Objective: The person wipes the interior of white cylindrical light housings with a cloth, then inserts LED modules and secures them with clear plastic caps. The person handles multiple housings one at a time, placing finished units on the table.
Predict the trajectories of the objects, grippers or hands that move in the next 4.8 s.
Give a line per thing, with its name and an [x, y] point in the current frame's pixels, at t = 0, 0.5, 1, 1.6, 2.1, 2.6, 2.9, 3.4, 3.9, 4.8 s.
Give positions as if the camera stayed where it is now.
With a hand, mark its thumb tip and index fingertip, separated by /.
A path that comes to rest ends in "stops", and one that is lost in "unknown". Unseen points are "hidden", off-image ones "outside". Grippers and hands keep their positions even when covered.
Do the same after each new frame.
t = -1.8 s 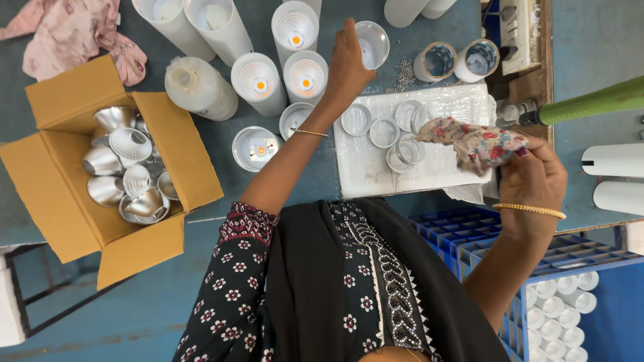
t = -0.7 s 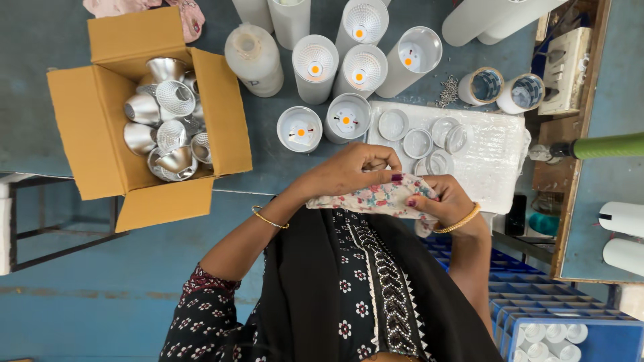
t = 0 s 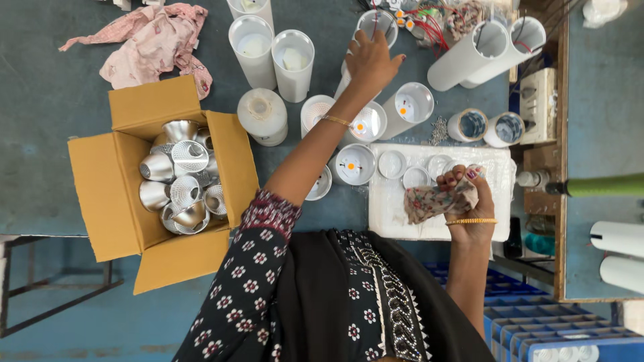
floral wiping cloth: [439, 200] [419, 205] [405, 229] [400, 226] [396, 224] [305, 139] [272, 91] [290, 113] [310, 137] [403, 264]
white cylindrical light housing: [370, 36] [382, 32] [372, 130] [363, 219] [349, 199] [354, 207] [351, 197] [346, 202] [347, 202] [359, 205]
translucent plastic bottle: [263, 116] [263, 116] [263, 116] [263, 116] [263, 116] [263, 116] [263, 116] [264, 125] [264, 136] hidden
left hand: [402, 58]/[378, 33] [393, 33]/[379, 24] unknown
right hand: [474, 174]/[464, 174] [444, 187]/[446, 192] [455, 213]/[439, 215] [387, 226]/[396, 230] [377, 202]/[390, 211] [300, 126]/[301, 126] [266, 103]/[277, 102] unknown

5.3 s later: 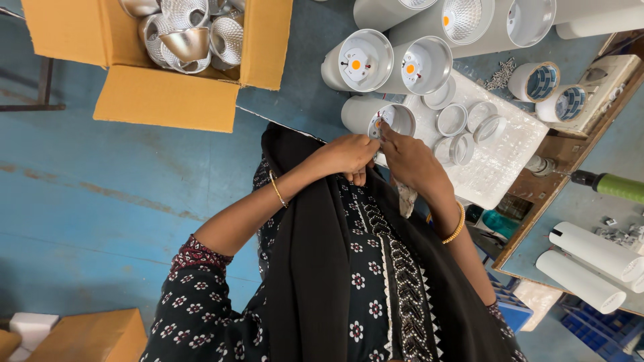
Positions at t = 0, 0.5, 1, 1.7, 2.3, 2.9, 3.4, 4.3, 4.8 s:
floral wiping cloth: [404, 194] [411, 199] [397, 132] [424, 189] [416, 191] [399, 196] [382, 192] [396, 197] [390, 196]
white cylindrical light housing: [379, 119] [381, 118] [383, 118] [382, 118] [381, 120] [381, 120] [394, 125] [397, 129] [391, 127]
left hand: [374, 148]/[367, 163] [378, 150]/[372, 162] [379, 148]/[372, 164] [380, 145]/[373, 167] [374, 146]/[366, 164] [375, 142]/[370, 166] [387, 123]/[384, 117] [388, 124]/[388, 105] [381, 118]/[386, 100]
right hand: [386, 141]/[380, 124] [391, 147]/[382, 125] [405, 156]/[384, 123] [392, 149]/[385, 126] [415, 156]/[384, 121] [397, 162]/[386, 120] [367, 155]/[372, 150] [396, 164]/[392, 134] [394, 162]/[386, 126]

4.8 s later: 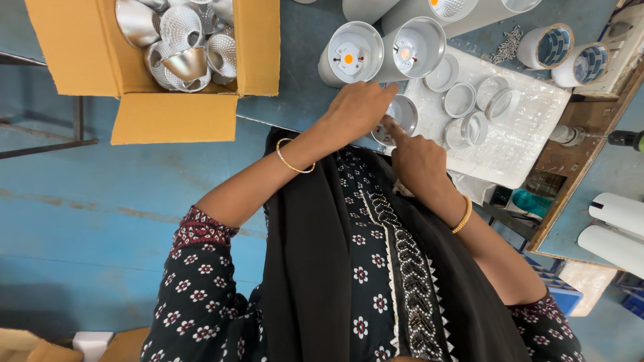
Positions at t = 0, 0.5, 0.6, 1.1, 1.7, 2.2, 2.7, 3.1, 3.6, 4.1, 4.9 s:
floral wiping cloth: [401, 187] [397, 192] [398, 192] [404, 187] [399, 131] [433, 179] [416, 182] [407, 185] [369, 142] [414, 170] [403, 168]
white cylindrical light housing: [394, 117] [398, 124] [399, 124] [398, 123] [397, 122] [396, 125] [397, 124] [398, 127] [377, 129] [318, 107] [295, 54]
left hand: [383, 109]/[386, 90] [387, 122]/[388, 101] [384, 123]/[387, 102] [382, 122]/[392, 99] [383, 119]/[394, 97] [381, 121]/[392, 99] [381, 120]/[391, 98] [379, 119]/[390, 97] [352, 125]/[362, 100] [288, 110]/[291, 80] [257, 58]/[263, 28]
right hand: [401, 151]/[389, 116] [381, 156]/[399, 126] [381, 154]/[397, 123] [394, 156]/[393, 120] [420, 148]/[391, 120] [419, 154]/[401, 122] [399, 155]/[389, 121] [403, 154]/[382, 122] [380, 154]/[367, 126] [408, 155]/[382, 115] [395, 155]/[375, 121]

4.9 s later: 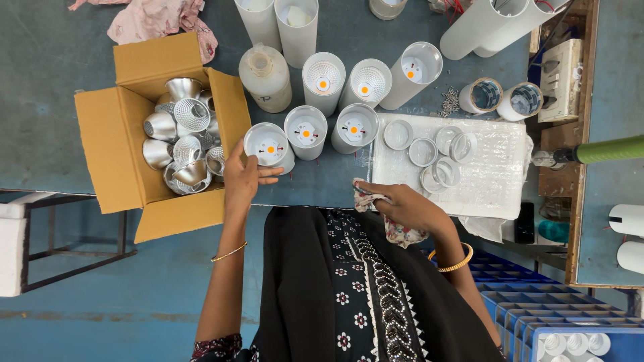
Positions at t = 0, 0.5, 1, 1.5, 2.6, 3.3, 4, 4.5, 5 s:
floral wiping cloth: [390, 216] [391, 201] [409, 198] [413, 203] [431, 166] [376, 213] [422, 206] [413, 223] [418, 233]
white cylindrical light housing: [479, 26] [479, 26] [479, 26] [443, 38] [400, 188] [354, 184] [377, 167] [386, 167] [387, 174]
left hand: [254, 156]/[256, 135] [250, 158]/[248, 147] [269, 124]/[253, 94] [455, 76]/[459, 33] [355, 161]/[365, 163] [345, 152]/[360, 157] [363, 153]/[364, 146] [372, 160]/[373, 149] [374, 167]/[374, 155]
right hand: [379, 206]/[355, 182] [384, 186]/[369, 151] [407, 176]/[403, 145] [416, 181]/[415, 155] [447, 191]/[430, 176] [383, 168]/[381, 150] [412, 174]/[403, 154] [388, 185]/[380, 172] [390, 190]/[392, 193]

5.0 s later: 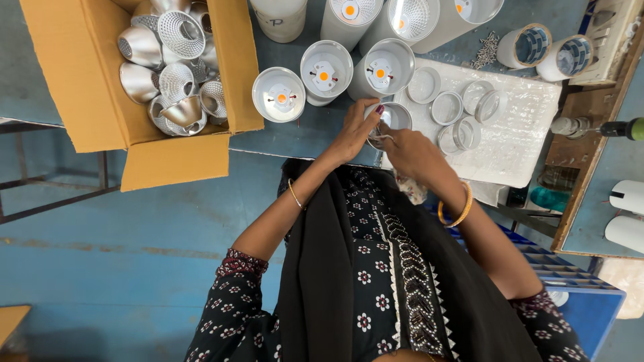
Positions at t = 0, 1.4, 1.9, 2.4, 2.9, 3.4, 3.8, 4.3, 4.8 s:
floral wiping cloth: [409, 185] [456, 185] [414, 134] [462, 179] [445, 182] [454, 176] [460, 173] [394, 131] [460, 169]
white cylindrical light housing: [387, 124] [404, 129] [406, 126] [407, 126] [403, 125] [401, 125] [398, 124] [397, 122] [395, 116]
left hand: [375, 115]/[375, 103] [402, 121]/[399, 106] [405, 119]/[401, 104] [403, 118]/[401, 103] [398, 116]/[395, 102] [395, 116]/[394, 102] [393, 114]/[391, 102] [389, 112]/[387, 100] [387, 106]/[386, 95]
right hand: [388, 140]/[389, 144] [438, 149]/[406, 134] [443, 160]/[425, 135] [435, 152]/[412, 124] [421, 155]/[404, 122] [428, 150]/[397, 127] [432, 136]/[395, 127] [415, 143]/[395, 129] [430, 129]/[394, 123]

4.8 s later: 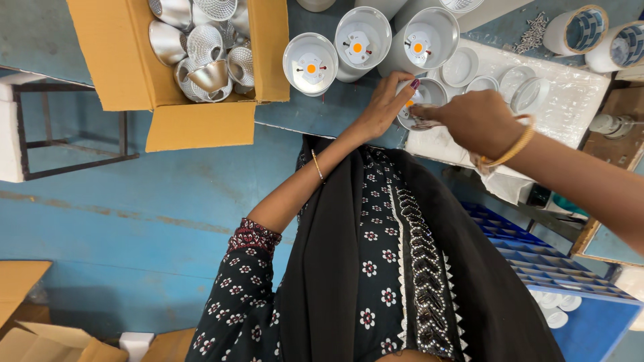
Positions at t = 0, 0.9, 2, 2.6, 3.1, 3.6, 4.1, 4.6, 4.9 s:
floral wiping cloth: [481, 164] [446, 144] hidden hidden hidden hidden hidden hidden hidden
white cylindrical light housing: [419, 103] [402, 107] [361, 103] [371, 102] [390, 107] stops
left hand: [411, 92]/[410, 80] [393, 92]/[388, 84] [349, 109]/[352, 91] [363, 94]/[373, 85] [378, 103]/[387, 79] [382, 102]/[379, 87] [377, 108]/[378, 90] [380, 101]/[390, 82] [382, 97]/[387, 85]
right hand: [454, 119]/[416, 110] [457, 136]/[458, 145] [351, 129]/[357, 123] [367, 119]/[368, 114] [384, 126]/[384, 123] [391, 125]/[389, 123] [384, 131]/[387, 124] [389, 125]/[389, 118] [391, 121]/[390, 118]

